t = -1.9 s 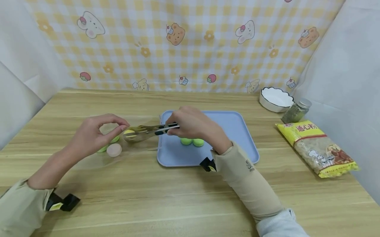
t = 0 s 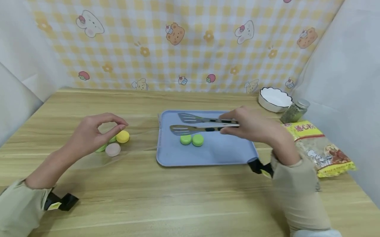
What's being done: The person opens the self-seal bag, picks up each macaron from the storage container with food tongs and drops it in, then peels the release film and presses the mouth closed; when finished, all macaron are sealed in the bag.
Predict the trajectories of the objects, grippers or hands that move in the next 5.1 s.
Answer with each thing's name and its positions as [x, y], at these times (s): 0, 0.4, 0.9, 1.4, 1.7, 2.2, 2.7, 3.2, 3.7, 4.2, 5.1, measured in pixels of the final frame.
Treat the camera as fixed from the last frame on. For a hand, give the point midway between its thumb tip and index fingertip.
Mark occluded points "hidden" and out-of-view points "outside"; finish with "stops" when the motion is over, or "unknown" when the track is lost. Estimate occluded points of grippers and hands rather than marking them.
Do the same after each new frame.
metal food tongs: [208, 124] [233, 124] [232, 132] [229, 134] [227, 135] [226, 135] [227, 133] [228, 127] [225, 124] [199, 127] [154, 137]
green macaron: [198, 140] [198, 140] [198, 140] [198, 140] [198, 140] [199, 139] [198, 137] [198, 127] [195, 124] [169, 131] [127, 143]
right hand: [217, 127] [243, 127] [242, 135] [238, 136] [237, 137] [237, 136] [238, 135] [239, 129] [236, 126] [209, 128] [162, 138]

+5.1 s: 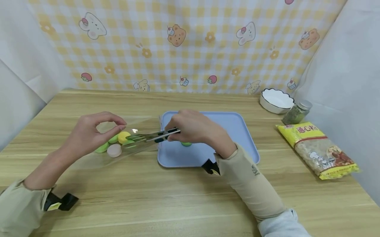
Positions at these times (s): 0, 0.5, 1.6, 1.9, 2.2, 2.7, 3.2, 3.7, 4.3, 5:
metal food tongs: [156, 138] [154, 138] [148, 130] [169, 130] [201, 130] [216, 133] [216, 132] [212, 132] [187, 130] [165, 135]
green macaron: [186, 144] [186, 144] [186, 144] [186, 144] [186, 144] [186, 144] [186, 138] [180, 133] [156, 133] [139, 140]
right hand: [164, 139] [162, 138] [158, 135] [178, 132] [212, 131] [225, 135] [226, 135] [221, 133] [196, 132] [173, 137]

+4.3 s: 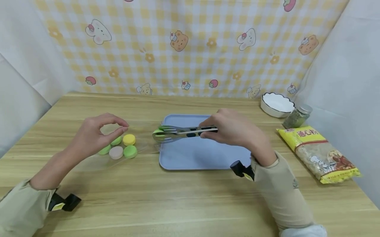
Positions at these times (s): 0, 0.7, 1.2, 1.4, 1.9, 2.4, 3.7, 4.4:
metal food tongs: [189, 132] [167, 136] [165, 137] [165, 137] [165, 139] [170, 137] [287, 129] [283, 134]
green macaron: [159, 135] [141, 142] stops
right hand: [197, 135] [175, 139] [172, 139] [172, 140] [172, 141] [179, 140] [294, 133] [291, 140]

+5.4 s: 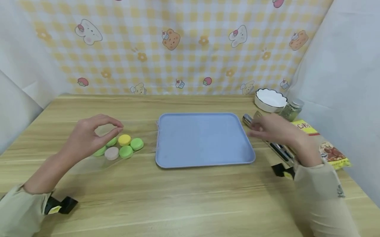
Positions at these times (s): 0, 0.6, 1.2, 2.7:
clear self-seal bag: [117, 144] [116, 144] [117, 144] [138, 112]
yellow macaron: [124, 140] [124, 140] [124, 140] [149, 144]
left hand: [117, 131] [117, 131] [121, 134] [102, 80]

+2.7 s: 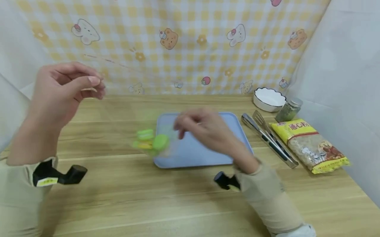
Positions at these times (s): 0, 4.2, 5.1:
clear self-seal bag: [135, 112] [188, 162] [187, 155]
yellow macaron: [146, 145] [200, 175] [198, 173]
left hand: [98, 80] [169, 140] [167, 133]
right hand: [175, 128] [198, 125] [202, 114]

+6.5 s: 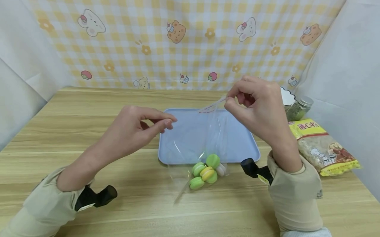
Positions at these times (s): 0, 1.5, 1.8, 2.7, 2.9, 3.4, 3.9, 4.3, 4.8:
thin release film strip: [213, 105] [218, 103] [218, 102] [222, 101] [223, 100] [225, 99] [228, 99] [230, 97] [233, 96]
left hand: [169, 124] [169, 123] [168, 123] [168, 123] [167, 122] [168, 122] [167, 121] [164, 119] [163, 117]
right hand: [233, 100] [241, 98] [242, 97] [246, 95] [248, 94] [251, 93] [254, 91] [257, 89] [265, 88]

